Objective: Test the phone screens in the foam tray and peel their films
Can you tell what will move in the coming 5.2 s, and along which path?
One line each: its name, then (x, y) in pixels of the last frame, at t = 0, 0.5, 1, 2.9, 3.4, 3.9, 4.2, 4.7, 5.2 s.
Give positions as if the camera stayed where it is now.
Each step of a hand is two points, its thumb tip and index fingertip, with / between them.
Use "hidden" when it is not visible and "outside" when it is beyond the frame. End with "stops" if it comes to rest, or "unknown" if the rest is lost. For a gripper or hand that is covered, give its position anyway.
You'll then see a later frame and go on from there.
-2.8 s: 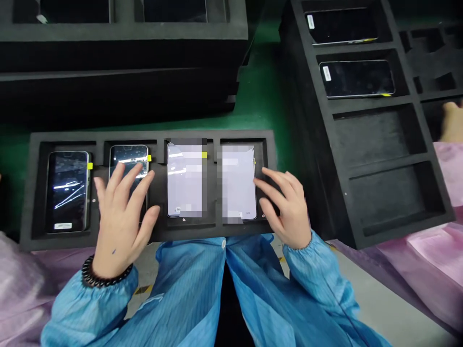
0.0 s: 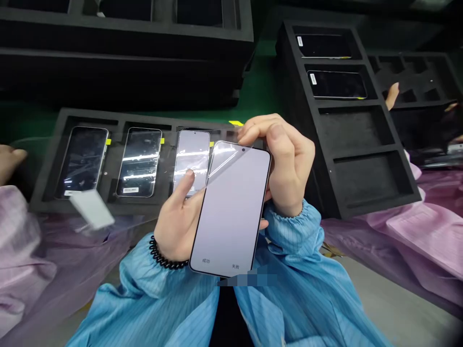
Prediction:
smartphone with lit screen: (230, 209) (229, 199) (248, 172) (248, 160) stops
smartphone with lit screen: (192, 162) (192, 162) (192, 162) hidden (214, 206) (222, 202) (229, 199) (237, 195) (212, 184)
clear screen film with yellow tab: (156, 178) (195, 184) (248, 171) (248, 160) stops
clear screen film with yellow tab: (192, 162) (192, 162) (192, 162) hidden (211, 229) (220, 201) (203, 190) (175, 173) (209, 126)
left hand: (194, 164)/(251, 169) (196, 160)/(248, 166) (245, 161)/(242, 142) unknown
right hand: (267, 121)/(241, 150) (308, 125)/(285, 154) (298, 188)/(284, 190) (221, 224)/(233, 224) (221, 264)/(235, 247) (219, 176)/(232, 191) (262, 143)/(230, 147) (270, 140)/(235, 129) (334, 147)/(306, 134)

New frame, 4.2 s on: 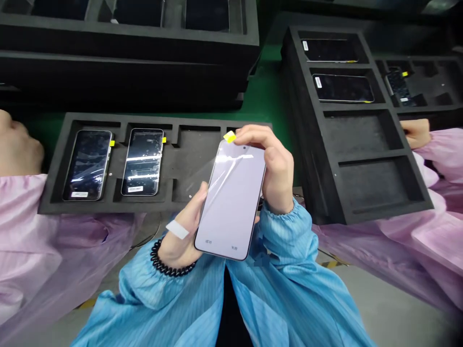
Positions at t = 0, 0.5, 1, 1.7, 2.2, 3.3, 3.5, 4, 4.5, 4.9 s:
smartphone with lit screen: (231, 200) (239, 197) (214, 185) (204, 158) stops
clear screen film with yellow tab: (205, 191) (178, 172) (212, 127) (204, 158) stops
left hand: (206, 177)/(242, 176) (187, 172)/(236, 165) (166, 168)/(209, 160) (161, 179)/(165, 145) (208, 189)/(197, 150) (194, 219)/(194, 183) (192, 220)/(194, 184) (190, 216)/(196, 180) (188, 215)/(191, 177) (191, 215)/(196, 179)
right hand: (265, 144)/(233, 148) (273, 141)/(238, 130) (340, 149)/(310, 136) (278, 190)/(264, 180) (262, 196)/(250, 183) (249, 201)/(244, 176) (249, 200)/(244, 175) (250, 201)/(243, 176) (251, 199)/(253, 172) (250, 200)/(245, 176)

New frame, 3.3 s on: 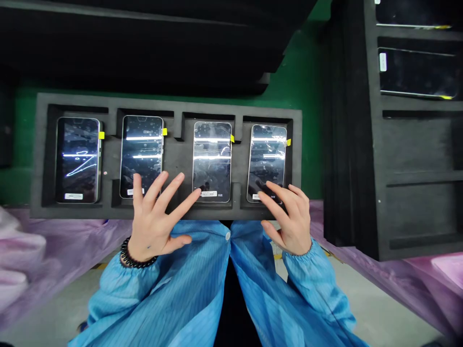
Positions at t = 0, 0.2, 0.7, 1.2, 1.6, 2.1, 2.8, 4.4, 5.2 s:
black foam tray with four slots: (174, 159) (174, 159) (174, 159) (174, 159) (174, 159) (174, 159) (174, 159) (206, 165) (210, 164)
left hand: (197, 237)/(200, 196) (196, 239)/(200, 199) (194, 236)/(201, 194) (192, 236)/(196, 193) (195, 235)/(202, 194) (193, 238)/(201, 201) (187, 236)/(196, 191) unknown
right hand: (262, 218)/(260, 192) (263, 219)/(261, 192) (264, 219)/(260, 191) (265, 217)/(275, 193) (264, 219)/(262, 193) (264, 221)/(268, 194) (284, 186)/(288, 160) (285, 175)/(277, 155) (202, 175)/(184, 164)

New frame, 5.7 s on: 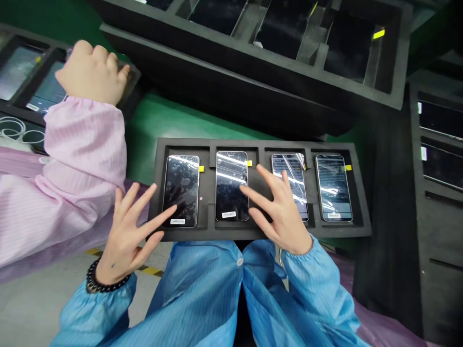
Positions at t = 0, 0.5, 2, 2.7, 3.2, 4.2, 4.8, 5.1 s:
smartphone with dark screen: (181, 191) (181, 191) (181, 191) (181, 191) (184, 194) (190, 182) stops
left hand: (158, 223)/(174, 206) (161, 204)/(174, 178) (169, 191)/(178, 161) (171, 158)/(181, 149) (167, 155)/(190, 172) (162, 174)/(171, 155) (178, 173)/(187, 156) (180, 172)/(189, 155)
right hand: (251, 207)/(241, 187) (249, 187)/(244, 165) (232, 181)/(232, 160) (257, 205)/(253, 180) (271, 219)/(264, 193) (222, 172)/(220, 157) (240, 167)/(237, 154) (241, 169)/(238, 158)

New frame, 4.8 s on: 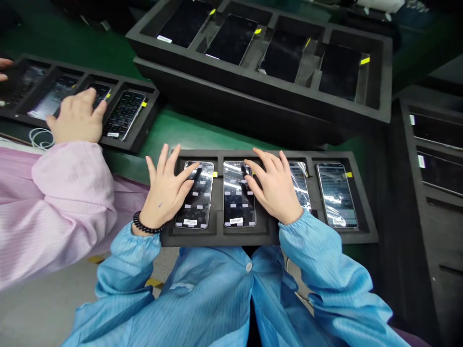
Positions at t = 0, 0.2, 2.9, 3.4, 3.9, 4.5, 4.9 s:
right hand: (247, 174)/(244, 163) (248, 176)/(244, 166) (358, 254)/(345, 222) (251, 182)/(248, 169) (241, 179)/(239, 166) (245, 189)/(241, 178) (235, 192)/(230, 179)

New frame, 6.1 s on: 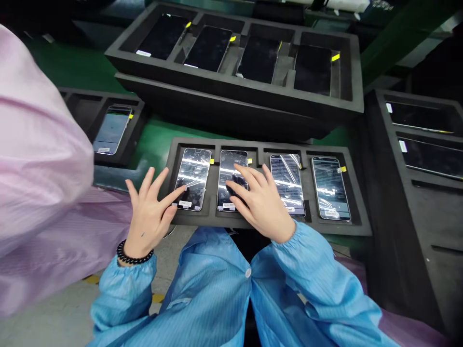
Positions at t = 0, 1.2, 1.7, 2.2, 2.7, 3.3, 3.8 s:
left hand: (175, 203)/(185, 187) (169, 231)/(185, 205) (163, 240)/(184, 205) (215, 240)/(228, 208) (156, 230)/(179, 205) (184, 182)/(181, 155) (201, 163)/(208, 155)
right hand: (231, 194)/(226, 184) (205, 213)/(199, 203) (251, 216)/(243, 212) (238, 210)/(231, 197) (258, 200)/(249, 193) (249, 168)/(246, 160) (229, 161)/(223, 156)

